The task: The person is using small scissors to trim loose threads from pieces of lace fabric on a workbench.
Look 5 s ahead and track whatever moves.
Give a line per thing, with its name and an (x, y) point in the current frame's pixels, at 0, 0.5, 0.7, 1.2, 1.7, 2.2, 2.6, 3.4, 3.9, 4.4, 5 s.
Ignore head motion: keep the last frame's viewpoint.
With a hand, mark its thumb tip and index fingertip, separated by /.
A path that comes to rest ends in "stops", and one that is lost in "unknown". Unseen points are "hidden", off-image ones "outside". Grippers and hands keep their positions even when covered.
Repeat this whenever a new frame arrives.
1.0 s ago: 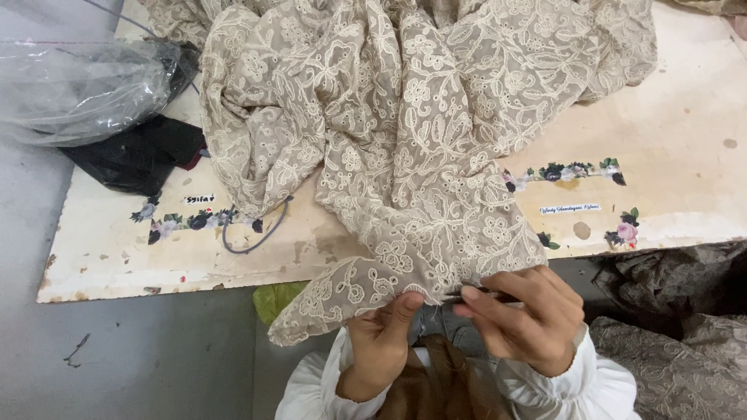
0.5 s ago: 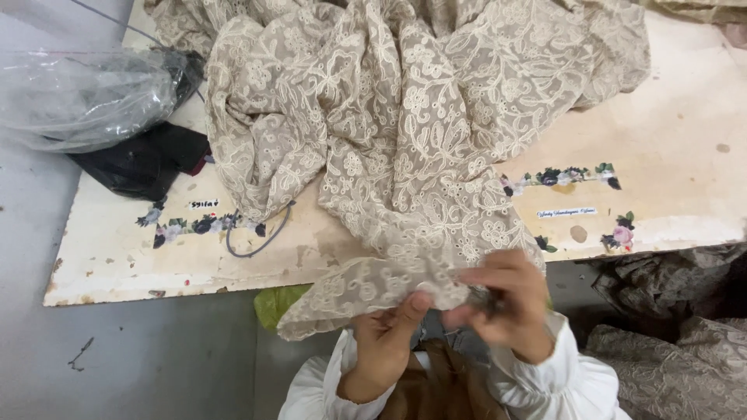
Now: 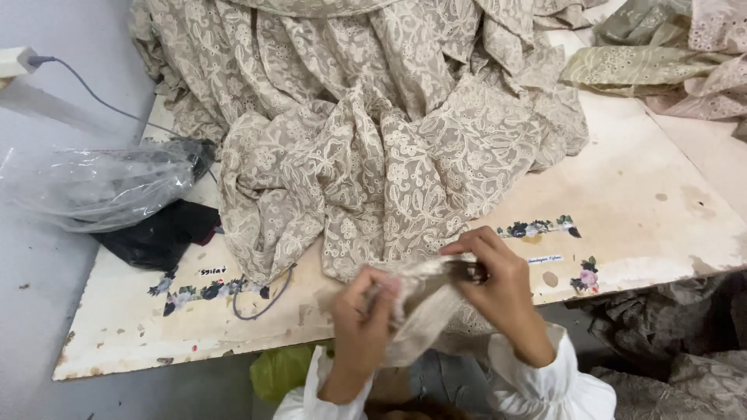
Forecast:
small dark thread scissors: (473, 273) (439, 316) (474, 286) (527, 231) (524, 212) (527, 237) (456, 252) (513, 230) (522, 227) (538, 223) (619, 171)
beige embroidered lace garment: (391, 192) (386, 183) (379, 169) (385, 166) (379, 172) (385, 179) (383, 195) (388, 215) (372, 208) (384, 205) (382, 202)
left hand: (391, 282)/(395, 297) (381, 240)/(383, 254) (391, 254)/(381, 216) (352, 238)/(350, 261) (384, 257)/(368, 239) (362, 282)/(339, 230) (365, 286)/(344, 256) (336, 257)/(334, 237) (466, 187)/(451, 188) (480, 227)/(478, 244) (438, 254)/(429, 267)
right hand: (449, 272)/(444, 252) (428, 323)/(409, 308) (439, 299)/(436, 285) (495, 241)/(493, 244) (492, 208)/(489, 198) (495, 225)/(492, 223) (448, 260)/(450, 235) (502, 234)/(506, 213) (447, 334)/(447, 332) (496, 220)/(502, 191) (579, 155)/(577, 152)

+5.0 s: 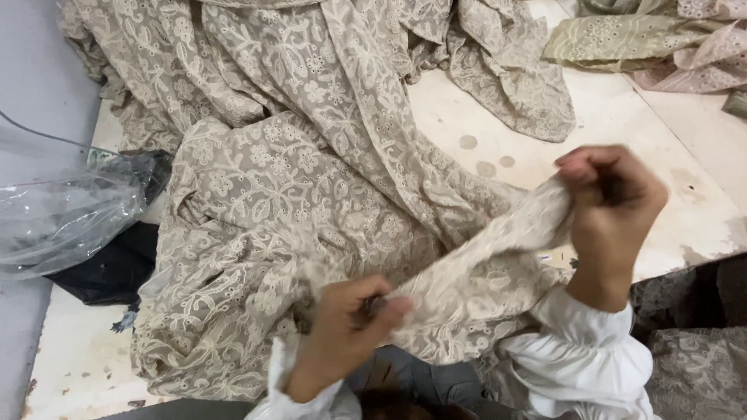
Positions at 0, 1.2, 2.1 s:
small dark thread scissors: (609, 189) (554, 251) (518, 299)
beige embroidered lace garment: (344, 239) (322, 242) (336, 230)
left hand: (410, 301)/(402, 312) (377, 285)/(364, 300) (390, 327)/(376, 289)
right hand: (564, 170)/(562, 168) (514, 244)/(508, 242) (475, 287)/(469, 295)

